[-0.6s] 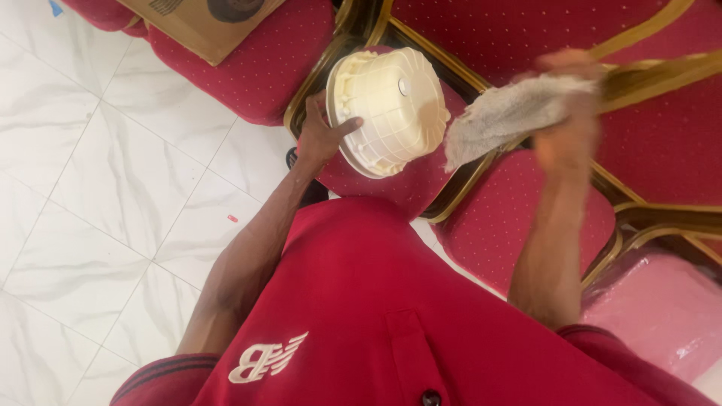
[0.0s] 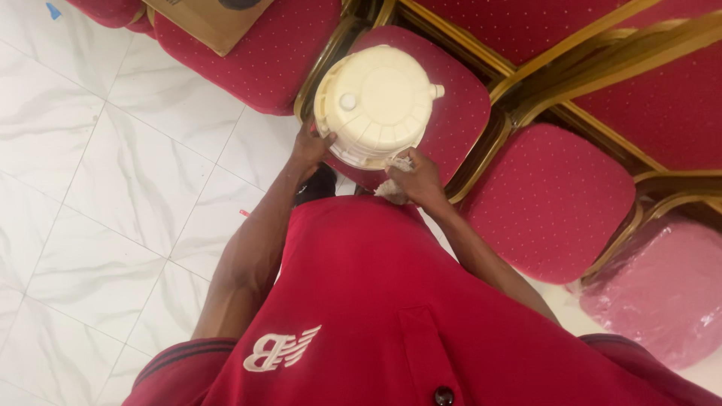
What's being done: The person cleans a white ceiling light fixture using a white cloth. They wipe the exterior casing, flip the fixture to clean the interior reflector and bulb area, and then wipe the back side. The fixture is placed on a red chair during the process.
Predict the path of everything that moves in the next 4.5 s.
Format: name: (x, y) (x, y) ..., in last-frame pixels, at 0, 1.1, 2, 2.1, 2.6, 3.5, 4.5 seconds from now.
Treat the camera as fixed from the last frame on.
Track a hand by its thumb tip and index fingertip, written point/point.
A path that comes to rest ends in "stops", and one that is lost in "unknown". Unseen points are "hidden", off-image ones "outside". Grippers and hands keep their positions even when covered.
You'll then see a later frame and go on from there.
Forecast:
round cream-white light fixture: (376, 106) (386, 101) (386, 101) (386, 101) (386, 101) (400, 103) (428, 91)
white cleaning cloth: (396, 178) (360, 168) (360, 159) (361, 154) (357, 155) (372, 157) (407, 150)
left hand: (336, 132)/(321, 109) (356, 172)/(360, 166) (349, 157)/(351, 154) (349, 157)/(351, 153) (347, 151)/(349, 147) (374, 140)/(396, 122) (397, 117)/(433, 110)
right hand: (386, 167)/(393, 159) (356, 172)/(375, 157) (364, 166)/(366, 160) (366, 170)/(369, 164) (364, 159)/(372, 162) (377, 157)/(381, 160) (409, 148)/(408, 150)

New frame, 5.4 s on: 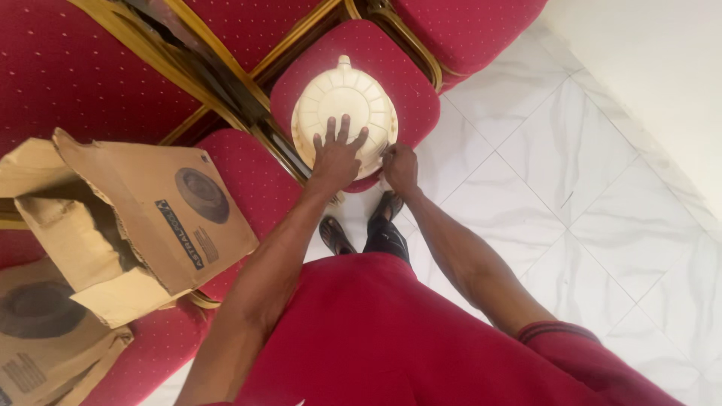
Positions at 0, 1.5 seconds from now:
white cleaning cloth: (385, 164) (401, 176)
right hand: (389, 149)/(388, 150) (400, 163)/(403, 161)

